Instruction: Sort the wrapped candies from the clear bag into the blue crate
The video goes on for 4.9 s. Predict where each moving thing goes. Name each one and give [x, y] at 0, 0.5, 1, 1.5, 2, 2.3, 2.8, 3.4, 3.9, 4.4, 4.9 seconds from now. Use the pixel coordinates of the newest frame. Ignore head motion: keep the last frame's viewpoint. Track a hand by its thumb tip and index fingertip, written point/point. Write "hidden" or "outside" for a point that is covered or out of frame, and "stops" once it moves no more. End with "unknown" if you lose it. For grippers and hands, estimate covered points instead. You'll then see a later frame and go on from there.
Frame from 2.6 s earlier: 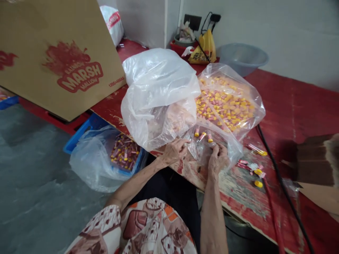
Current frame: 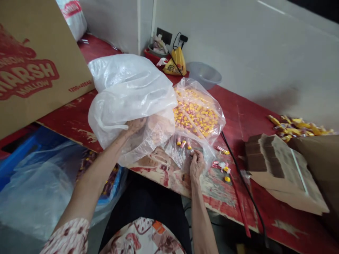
pink candy tube with yellow cap: [184, 143] [184, 143] [183, 146] [185, 157] [176, 162] hidden hidden hidden hidden hidden hidden
right hand: [195, 154]/[192, 151] [192, 152]/[188, 148] [180, 144]/[182, 145] [188, 156]/[188, 161] [179, 160]/[177, 165] [188, 157]/[183, 158] [187, 158]/[183, 158] [190, 158]/[185, 158] [193, 158]/[186, 158] [187, 152]/[184, 149] [181, 147]/[181, 143]

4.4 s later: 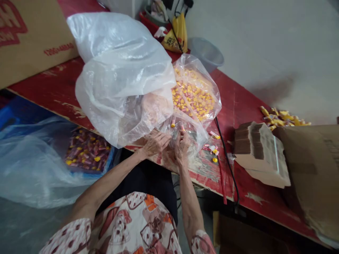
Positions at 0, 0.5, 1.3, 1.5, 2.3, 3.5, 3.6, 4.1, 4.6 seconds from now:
pink candy tube with yellow cap: [173, 123] [174, 126] [176, 131] stops
left hand: [166, 140]/[170, 139] [163, 138]/[169, 135] [162, 138]/[167, 136] [163, 138]/[166, 139] [163, 139]/[167, 135] [159, 141]/[163, 129] [159, 142]/[163, 131] [163, 142]/[163, 138] [165, 142]/[167, 139]
right hand: [180, 133]/[177, 131] [175, 129]/[175, 126] [183, 131]/[183, 128] [183, 128]/[183, 127] [188, 137]/[184, 134] [183, 135]/[180, 132] [183, 135]/[180, 131] [184, 138]/[180, 134] [186, 139]/[182, 135]

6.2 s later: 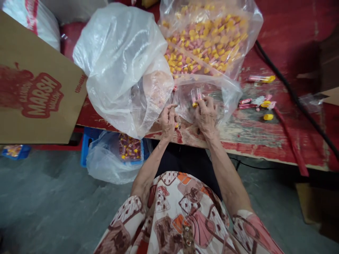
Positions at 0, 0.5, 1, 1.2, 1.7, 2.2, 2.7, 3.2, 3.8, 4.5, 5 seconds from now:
pink candy tube with yellow cap: [175, 125] hidden hidden hidden hidden [189, 110] [190, 109] [191, 108] [183, 113] [184, 112] [188, 112]
right hand: [198, 107]/[194, 102] [205, 105]/[201, 103] [206, 104]/[203, 103] [210, 101]/[209, 95] [197, 77]/[201, 82] [191, 115]/[190, 110] [193, 114]/[192, 109] [192, 112]/[192, 109] [184, 116]/[183, 112] [185, 116]/[184, 112] [187, 118]/[188, 112]

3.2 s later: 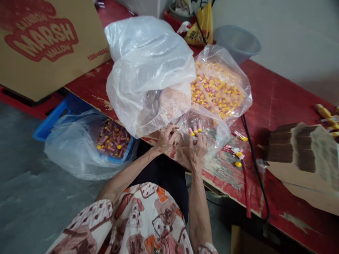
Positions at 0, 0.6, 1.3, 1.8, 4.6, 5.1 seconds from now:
pink candy tube with yellow cap: [191, 132] [183, 133] [184, 132] [189, 134] [181, 135] [179, 137]
left hand: [175, 131]/[178, 129] [154, 112]/[154, 111] [158, 119]/[159, 115] [153, 119]/[152, 112] [179, 130]/[178, 129] [180, 137]/[179, 132]
right hand: [191, 136]/[191, 133] [182, 136]/[183, 132] [184, 136]/[184, 132] [187, 139]/[187, 134] [177, 146]/[178, 140] unknown

